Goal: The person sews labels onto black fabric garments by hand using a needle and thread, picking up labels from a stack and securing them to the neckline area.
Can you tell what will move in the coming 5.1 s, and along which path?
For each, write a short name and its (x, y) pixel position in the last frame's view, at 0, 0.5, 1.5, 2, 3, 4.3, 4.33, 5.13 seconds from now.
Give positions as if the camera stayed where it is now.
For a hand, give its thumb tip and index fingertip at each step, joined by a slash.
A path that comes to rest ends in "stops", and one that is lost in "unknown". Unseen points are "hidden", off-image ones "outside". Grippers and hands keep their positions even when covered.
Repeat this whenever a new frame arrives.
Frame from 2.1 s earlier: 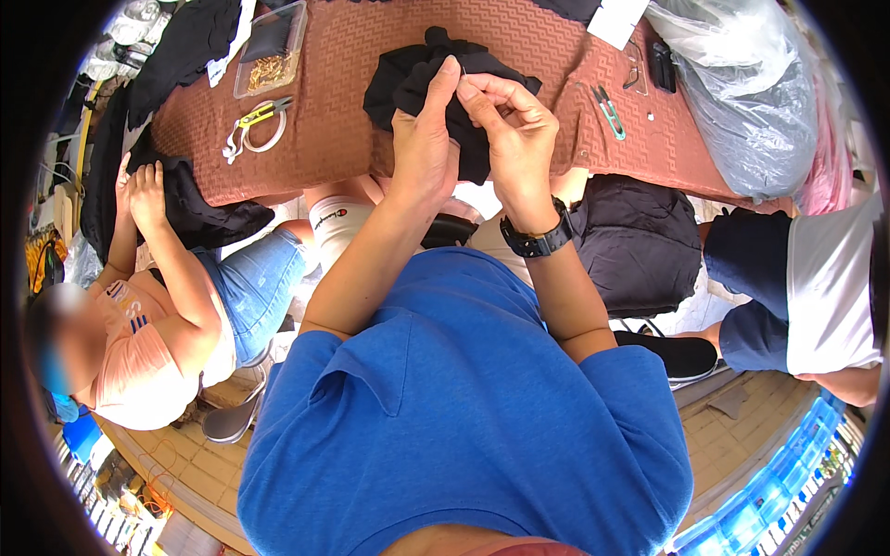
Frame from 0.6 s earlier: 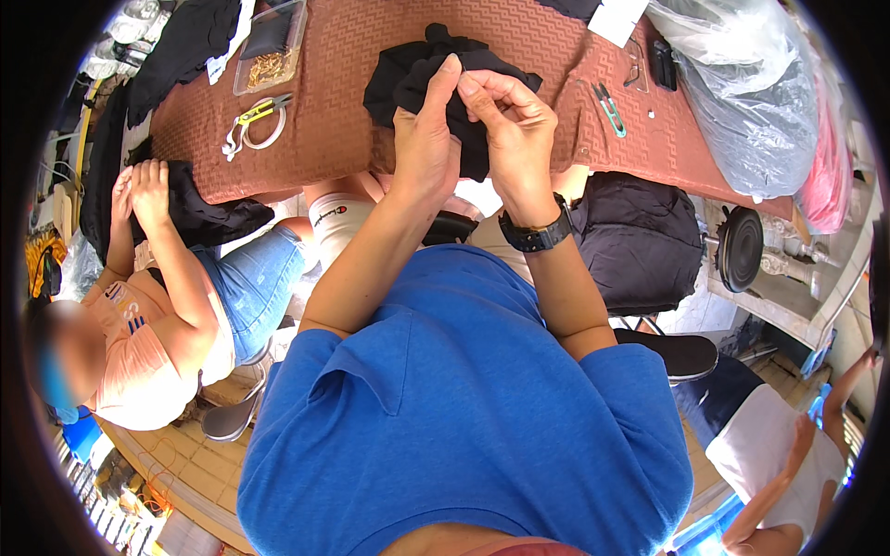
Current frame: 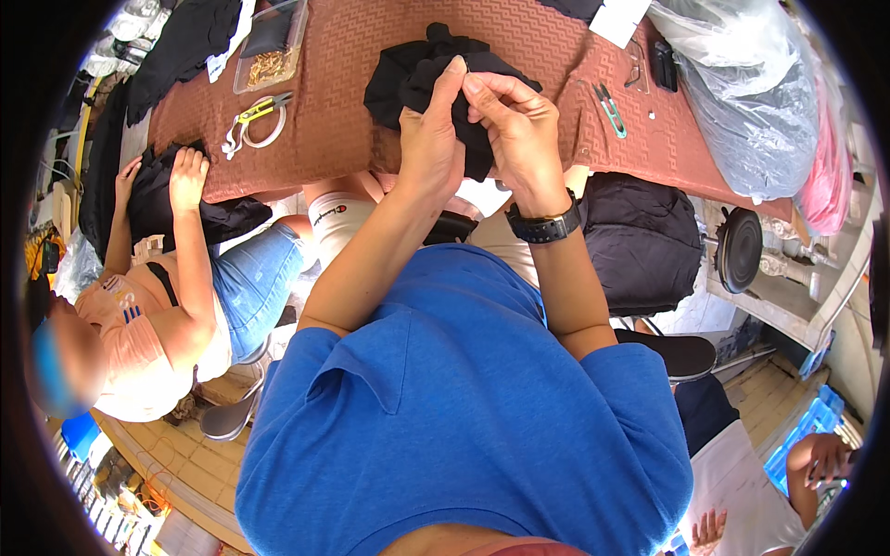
black garment: (424, 83) (457, 92) (433, 88) (438, 88) (442, 88) (435, 80) stops
sewing needle: (467, 71) (475, 59) (476, 63) (512, 72) hidden hidden hidden hidden
left hand: (453, 66)/(463, 76) (434, 63)/(476, 57) (469, 74)/(478, 74) (484, 77)/(483, 76) (494, 95)/(495, 95) (486, 82)/(486, 90) (484, 82)/(484, 90) (467, 76)/(470, 83)
right hand: (469, 84)/(466, 77) (493, 84)/(512, 75) (499, 78)/(495, 69) (529, 73)/(516, 64) (506, 70)/(510, 70) (488, 111)/(492, 109) (486, 112)/(490, 110) (464, 101)/(467, 103)

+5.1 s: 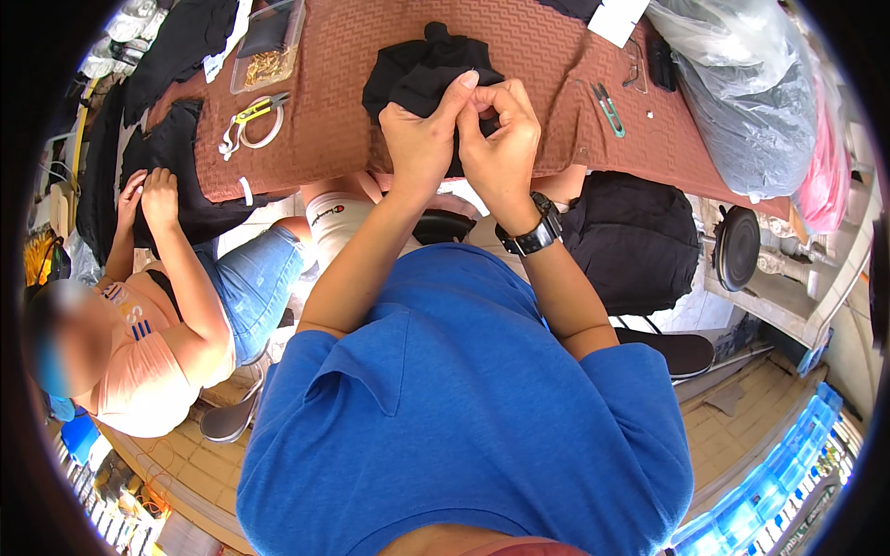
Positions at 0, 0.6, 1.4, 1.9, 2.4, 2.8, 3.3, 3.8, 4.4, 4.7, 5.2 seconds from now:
black garment: (428, 81) (429, 85) (441, 101) (438, 109) (436, 103) stops
sewing needle: hidden hidden (464, 72) (474, 80) (500, 28) (456, 40) hidden hidden hidden (464, 80) (464, 80)
green thread snips: (609, 110) (609, 110) (609, 110) (609, 110) (609, 110) (609, 110) (609, 110) (604, 103) (543, 104) (437, 149) (439, 142)
left hand: (467, 76)/(469, 83) (466, 77)/(463, 77) (457, 79)/(454, 82) (457, 96)/(453, 95) (464, 113)/(458, 106) (467, 115)/(461, 109) (466, 109)/(454, 112) (427, 93)/(416, 86) (435, 86)/(437, 94) (427, 89)/(431, 95) (429, 93)/(436, 101)
right hand: (463, 101)/(466, 103) (482, 75)/(491, 79) (480, 75)/(469, 65) (485, 78)/(479, 80) (520, 18)/(520, 23) (487, 32)/(483, 31) (474, 14)/(475, 16) (608, 102)/(623, 99) (542, 100)/(541, 95) (443, 116)/(416, 140) (444, 114)/(424, 134)

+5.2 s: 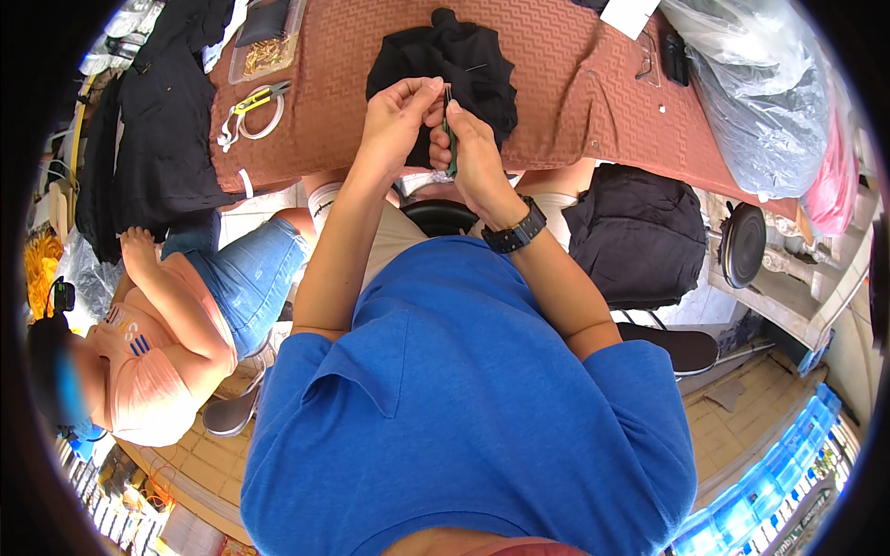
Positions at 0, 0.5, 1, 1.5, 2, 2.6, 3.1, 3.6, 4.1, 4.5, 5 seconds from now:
green thread snips: (449, 133) (454, 130) (458, 134) (578, 105) (578, 105) (578, 105) (578, 105) (578, 105) (555, 96) (644, 106) (642, 118)
left hand: (438, 81)/(444, 89) (443, 82)/(447, 94) (443, 82)/(450, 89) (445, 56)/(442, 61) (429, 60)/(428, 71) (474, 121)/(472, 115) (449, 134)/(449, 131) (431, 128)/(431, 127) (365, 92)/(361, 85) (379, 80)/(363, 69) (364, 73)/(355, 75)
right hand: (453, 103)/(431, 124) (455, 97)/(435, 120) (452, 101)/(435, 127) (488, 74)/(496, 47) (526, 54)/(526, 58) (623, 69)/(625, 67) (614, 62)/(613, 60) (609, 60)/(613, 59) (542, 91)/(562, 75) (623, 99)/(637, 98) (500, 111)/(502, 104)

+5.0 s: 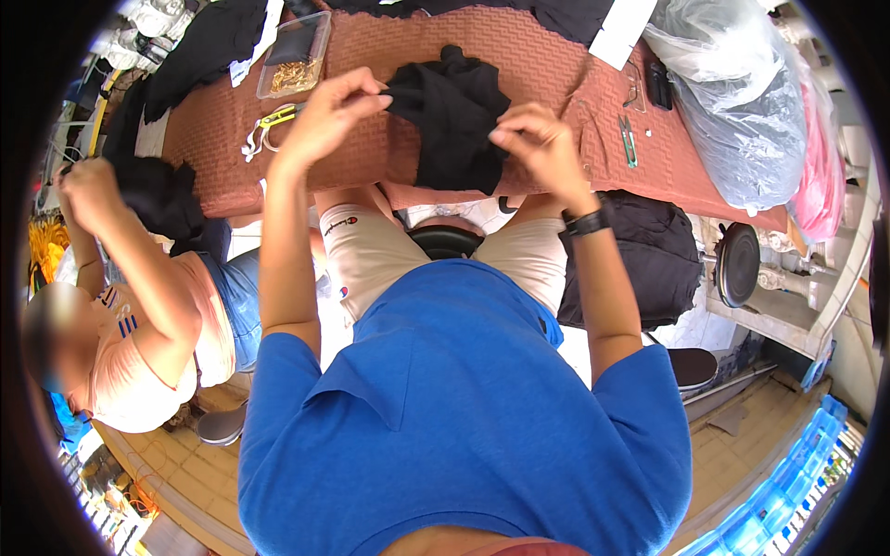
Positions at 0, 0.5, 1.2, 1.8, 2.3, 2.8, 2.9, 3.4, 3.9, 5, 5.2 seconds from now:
black garment: (451, 118) (445, 106) (444, 72) (456, 35) (462, 93) (460, 108) stops
small white sticker: hidden hidden hidden hidden (528, 86) (528, 86) (528, 86) (528, 86) (527, 108) (528, 105) (529, 99)
left hand: (382, 98)/(373, 99) (382, 63)/(402, 60) (305, 25)/(320, 14) outside (328, 148)/(333, 130) (318, 171)/(324, 155) (318, 177)/(324, 160) (500, 114)/(501, 104) (511, 131)/(513, 100) (511, 137)/(508, 119) (513, 137)/(510, 119)
right hand: (499, 136)/(501, 129) (551, 49)/(532, 56) outside outside (604, 115)/(610, 102) (609, 165)/(605, 155) (603, 182)/(600, 173) (534, 110)/(530, 103) (522, 110)/(523, 107) (524, 116)/(524, 113) (530, 116)/(529, 112)

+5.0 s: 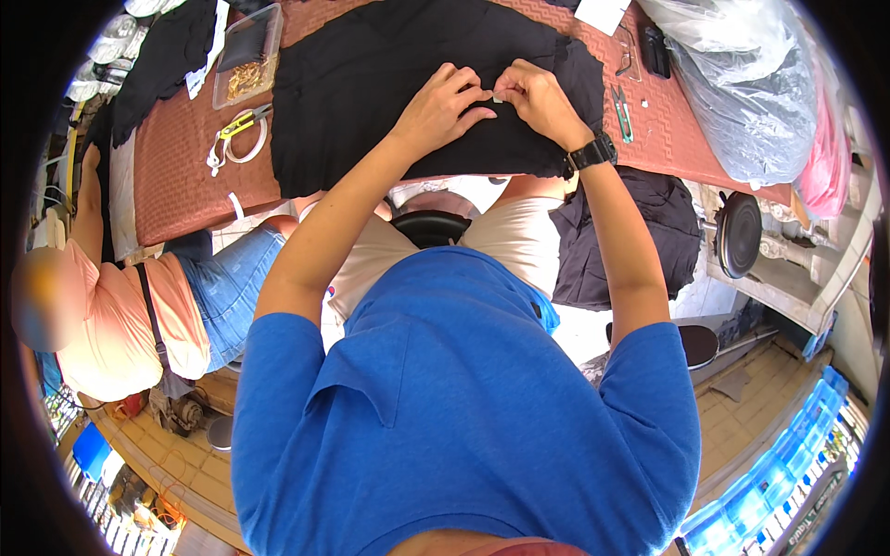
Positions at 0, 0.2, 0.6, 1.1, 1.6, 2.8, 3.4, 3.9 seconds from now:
black garment: (435, 95) (435, 95) (435, 95) (435, 95) (435, 95) (415, 74) (398, 57) (448, 58)
small white sticker: (496, 97) (496, 94) (494, 57) (247, 56) hidden hidden hidden hidden
left hand: (491, 115)/(487, 96) (493, 116)/(489, 96) (444, 91)/(442, 76) (389, 116)/(382, 106) (389, 120)/(380, 96) (407, 128)/(404, 110) (330, 155)/(337, 139) (273, 38)/(331, 19)
right hand: (504, 91)/(504, 88) (511, 91)/(510, 87) (507, 57)/(510, 56) (281, 46)/(288, 43) (272, 44)/(305, 13) (340, 192)/(329, 177) outside outside

